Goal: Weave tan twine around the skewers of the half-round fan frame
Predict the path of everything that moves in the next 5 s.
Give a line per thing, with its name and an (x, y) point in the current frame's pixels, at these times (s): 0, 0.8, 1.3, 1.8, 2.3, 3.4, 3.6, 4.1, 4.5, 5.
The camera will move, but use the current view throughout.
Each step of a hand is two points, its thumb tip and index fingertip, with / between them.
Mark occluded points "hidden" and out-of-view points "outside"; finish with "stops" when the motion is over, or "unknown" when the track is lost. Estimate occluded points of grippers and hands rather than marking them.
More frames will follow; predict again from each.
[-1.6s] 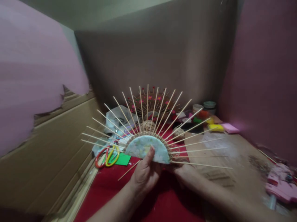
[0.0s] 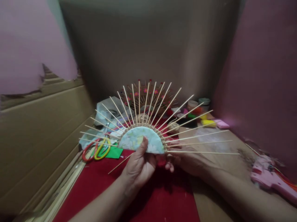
tan twine strand: (168, 157) (165, 149) (166, 148) stops
left hand: (148, 136)/(152, 136) (152, 137)/(159, 140) (162, 145)/(163, 148) (167, 141)/(168, 152) (163, 144)/(165, 148) (162, 144)/(166, 154) (163, 144)/(168, 154) (158, 140)/(167, 150) (160, 142)/(166, 147) (161, 142)/(165, 147)
right hand: (168, 151)/(161, 149) (169, 148)/(164, 149) (170, 146)/(166, 155) (170, 142)/(167, 152) (168, 145)/(165, 155) (166, 146)/(165, 156) (167, 146)/(167, 158) (168, 145)/(168, 154) (168, 145)/(167, 152) (168, 146)/(166, 153)

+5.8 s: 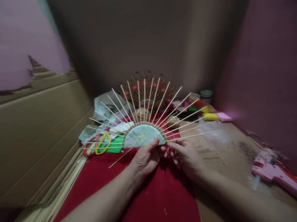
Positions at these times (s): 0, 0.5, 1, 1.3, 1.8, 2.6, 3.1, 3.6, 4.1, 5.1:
half-round fan frame with bare skewers: (143, 134) (140, 131) (133, 128) (129, 125) (121, 122) (116, 120) (115, 120) (116, 120) (124, 124) (132, 129)
tan twine strand: (167, 143) (167, 145) (166, 140) (173, 130) (187, 139) (192, 136) (191, 137) (191, 137) (184, 140) (167, 149)
left hand: (160, 138)/(163, 143) (158, 137)/(161, 136) (154, 132)/(155, 134) (151, 131)/(153, 133) (144, 129)/(146, 129) (139, 128)/(140, 129) (138, 128)/(139, 130) (139, 130)/(142, 132) (144, 133)/(144, 132) (154, 140)/(158, 139)
right hand: (168, 143)/(165, 149) (168, 148)/(163, 147) (171, 144)/(168, 145) (178, 131)/(176, 133) (184, 125)/(183, 126) (191, 119)/(193, 126) (188, 122)/(194, 126) (188, 121)/(194, 128) unknown

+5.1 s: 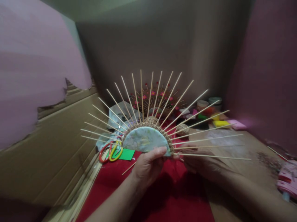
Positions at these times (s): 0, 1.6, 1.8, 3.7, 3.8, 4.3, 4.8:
half-round fan frame with bare skewers: (146, 137) (151, 141) (150, 141) (146, 136) stops
tan twine strand: (179, 157) (179, 158) (179, 158) (196, 143) (195, 144) (204, 138) (204, 131)
left hand: (166, 148)/(170, 147) (170, 151)/(177, 150) (171, 151)/(176, 149) (160, 144)/(161, 143) (160, 144)/(160, 143) (158, 143)/(158, 142) (158, 144)/(157, 142)
right hand: (180, 152)/(179, 157) (180, 148)/(178, 150) (179, 148)/(178, 150) (195, 138)/(199, 138) (197, 138)/(200, 138) (211, 138)/(213, 136) (215, 128)/(221, 129)

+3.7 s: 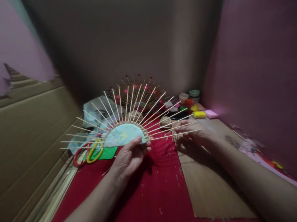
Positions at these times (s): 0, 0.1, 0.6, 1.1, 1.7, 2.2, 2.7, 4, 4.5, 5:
half-round fan frame with bare skewers: (125, 133) (125, 132) (124, 131) (124, 132) (128, 132) (131, 135) (133, 137) (135, 138) (132, 136) (127, 133)
tan twine strand: (175, 134) (174, 135) (183, 129) (182, 122) (174, 133) (164, 147) (167, 148) hidden hidden (176, 127)
left hand: (141, 139)/(142, 138) (141, 139)/(141, 137) (139, 138)/(138, 137) (139, 139)/(138, 137) (141, 143)/(143, 141) (146, 146)/(149, 145) (150, 149)/(155, 148) (153, 151)/(155, 149) (149, 148)/(150, 145) (143, 144)/(141, 142)
right hand: (175, 130)/(178, 129) (176, 129)/(179, 129) (189, 128)/(190, 126) (191, 118)/(196, 119) unknown

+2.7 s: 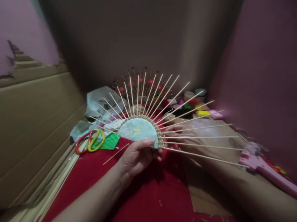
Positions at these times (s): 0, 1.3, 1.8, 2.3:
half-round fan frame with bare skewers: (138, 129) (139, 130) (136, 128) (131, 125)
tan twine strand: (172, 143) hidden hidden (182, 123)
left hand: (155, 142)/(160, 142) (158, 145)/(159, 143) (153, 141)/(154, 139) (147, 137)/(145, 135)

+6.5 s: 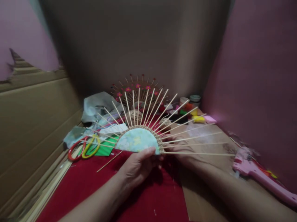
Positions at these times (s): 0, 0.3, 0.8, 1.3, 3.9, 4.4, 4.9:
half-round fan frame with bare skewers: (138, 138) (132, 136) (133, 138) (149, 130) (171, 172) (169, 173) (166, 178)
tan twine strand: (166, 141) (161, 145) (161, 146) (160, 146) hidden hidden hidden
left hand: (155, 148)/(160, 149) (148, 139)/(153, 145) (150, 142)/(159, 160) (151, 143)/(155, 152) unknown
right hand: (158, 141)/(154, 140) (159, 146)/(156, 137) (161, 140)/(156, 148) (170, 129)/(168, 126) (179, 138)/(170, 136) (180, 146)/(169, 138) (170, 148)/(166, 146)

